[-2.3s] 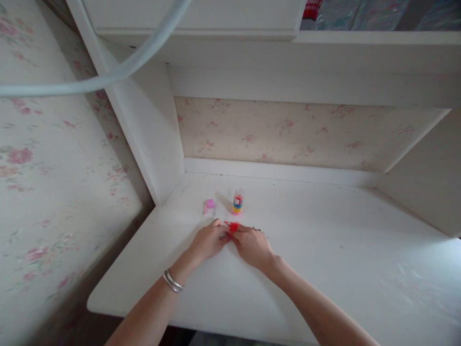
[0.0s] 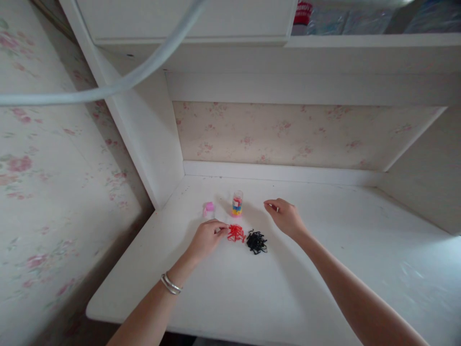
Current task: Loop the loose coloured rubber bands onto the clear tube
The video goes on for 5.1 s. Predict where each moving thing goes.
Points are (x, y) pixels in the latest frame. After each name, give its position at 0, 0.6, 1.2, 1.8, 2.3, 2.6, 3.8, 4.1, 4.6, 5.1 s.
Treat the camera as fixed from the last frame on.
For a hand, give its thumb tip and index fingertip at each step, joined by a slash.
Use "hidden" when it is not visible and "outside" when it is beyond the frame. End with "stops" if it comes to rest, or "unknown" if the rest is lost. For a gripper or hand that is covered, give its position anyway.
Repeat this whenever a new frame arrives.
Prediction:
red rubber band: (229, 227) (239, 190) (243, 193) hidden hidden hidden hidden hidden hidden hidden
red rubber band: hidden hidden hidden hidden hidden (240, 233) (239, 194) hidden hidden hidden
red rubber band: hidden hidden hidden hidden hidden hidden (225, 227) (227, 223) (239, 190) (240, 196)
left hand: (228, 229)/(230, 230) (238, 190)/(239, 190) (243, 188)/(242, 191) (234, 236)/(235, 239) (228, 239)/(231, 240) (228, 237)/(231, 239) (222, 226)/(223, 229) (224, 223)/(226, 224) (236, 188)/(238, 187) (239, 192)/(239, 194)
right hand: (269, 205)/(264, 205) (284, 237)/(278, 238) (285, 239)/(278, 239) (254, 238)/(250, 241) (245, 238)/(246, 243) (244, 233)/(243, 240) (252, 190)/(249, 193) (272, 226)/(267, 229) (273, 235)/(266, 237) (271, 235)/(265, 237)

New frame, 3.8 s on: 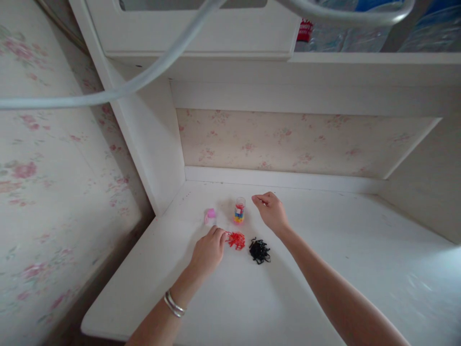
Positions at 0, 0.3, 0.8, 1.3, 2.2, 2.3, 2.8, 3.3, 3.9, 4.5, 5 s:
red rubber band: (227, 235) (230, 231) (242, 197) (243, 204) hidden hidden hidden hidden hidden hidden hidden
red rubber band: hidden hidden hidden hidden hidden hidden (239, 237) (246, 221) (240, 198) hidden hidden
red rubber band: hidden hidden hidden hidden hidden hidden hidden (228, 235) (228, 234) (228, 233) (230, 222)
left hand: (224, 235)/(225, 238) (226, 231)/(228, 233) (239, 196)/(240, 195) (242, 200)/(242, 201) (225, 241)/(227, 240) (225, 241)/(227, 240) (226, 240)/(227, 242) (224, 239)/(226, 240) (225, 236)/(225, 237) (225, 235)/(223, 238) (227, 218)/(227, 223)
right hand: (255, 198)/(252, 201) (275, 235)/(270, 238) (276, 244)/(269, 246) (275, 245)/(268, 246) (237, 253)/(239, 252) (239, 250)/(238, 251) (243, 240)/(241, 245) (251, 217)/(248, 221) (244, 196)/(242, 197) (251, 213)/(250, 213) (253, 222)/(250, 223)

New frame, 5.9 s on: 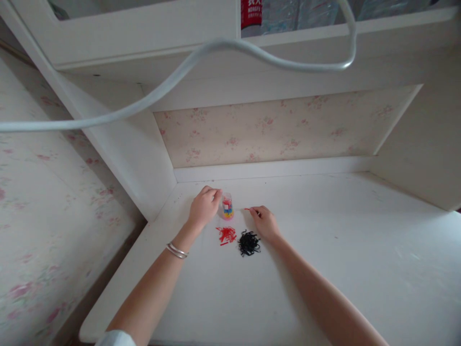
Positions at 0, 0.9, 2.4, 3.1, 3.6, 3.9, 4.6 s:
red rubber band: (246, 209) (223, 194) hidden hidden hidden hidden hidden
left hand: (220, 192)/(221, 195) (217, 240)/(219, 242) (221, 195)/(221, 196) (224, 194)/(225, 196) (223, 193)/(227, 193) (217, 200)/(220, 200) (214, 231)/(217, 227)
right hand: (252, 209)/(249, 211) (226, 186)/(230, 193) (278, 222)/(274, 229) (277, 223)/(272, 229) (277, 224)/(274, 230) (277, 223)/(274, 230) (223, 244)/(224, 244)

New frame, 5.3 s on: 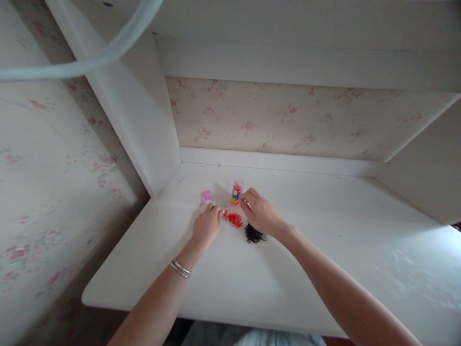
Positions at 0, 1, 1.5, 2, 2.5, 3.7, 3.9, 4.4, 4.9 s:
red rubber band: (225, 212) (225, 213) (234, 201) (243, 181) hidden hidden hidden hidden hidden
red rubber band: hidden hidden hidden hidden hidden hidden (237, 214) (245, 183) (239, 181)
left hand: (222, 212)/(221, 213) (223, 210)/(220, 213) (231, 196)/(232, 198) (242, 177)/(241, 177) (239, 177)/(237, 178) (221, 209)/(220, 210) stops
right hand: (242, 201)/(240, 205) (250, 178)/(248, 181) (281, 222)/(275, 225) (283, 225)/(276, 228) (282, 225)/(275, 227) (240, 219)/(240, 223) (241, 213)/(241, 218) (252, 181)/(248, 183) (243, 181)/(241, 186)

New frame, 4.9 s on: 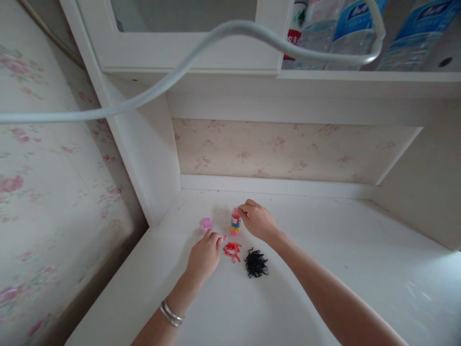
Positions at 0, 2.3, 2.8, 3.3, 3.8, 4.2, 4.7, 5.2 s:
red rubber band: (225, 236) (228, 217) (239, 209) (241, 211) (240, 211) hidden hidden hidden
left hand: (220, 240)/(221, 242) (225, 220)/(226, 219) (236, 210)/(237, 210) (238, 208)/(238, 209) (238, 208)/(238, 209) (231, 220)/(231, 219) (230, 253)/(231, 252) (233, 259)/(234, 259)

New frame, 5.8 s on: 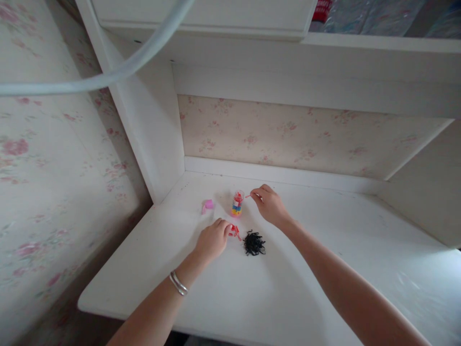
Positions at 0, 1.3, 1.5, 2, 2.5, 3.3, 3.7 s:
red rubber band: (247, 196) (236, 196) hidden hidden hidden hidden hidden
red rubber band: hidden hidden hidden (227, 225) (234, 213) (243, 193) hidden
left hand: (229, 226)/(229, 229) (226, 226)/(227, 229) (227, 226)/(227, 230) (225, 224)/(226, 226) (231, 209)/(233, 210) (241, 190)/(242, 190) (229, 222)/(231, 221)
right hand: (253, 195)/(250, 196) (247, 202)/(237, 197) (246, 206)/(236, 202) (248, 197)/(239, 194) (285, 234)/(279, 233) (287, 237)/(280, 238) (283, 233)/(279, 231)

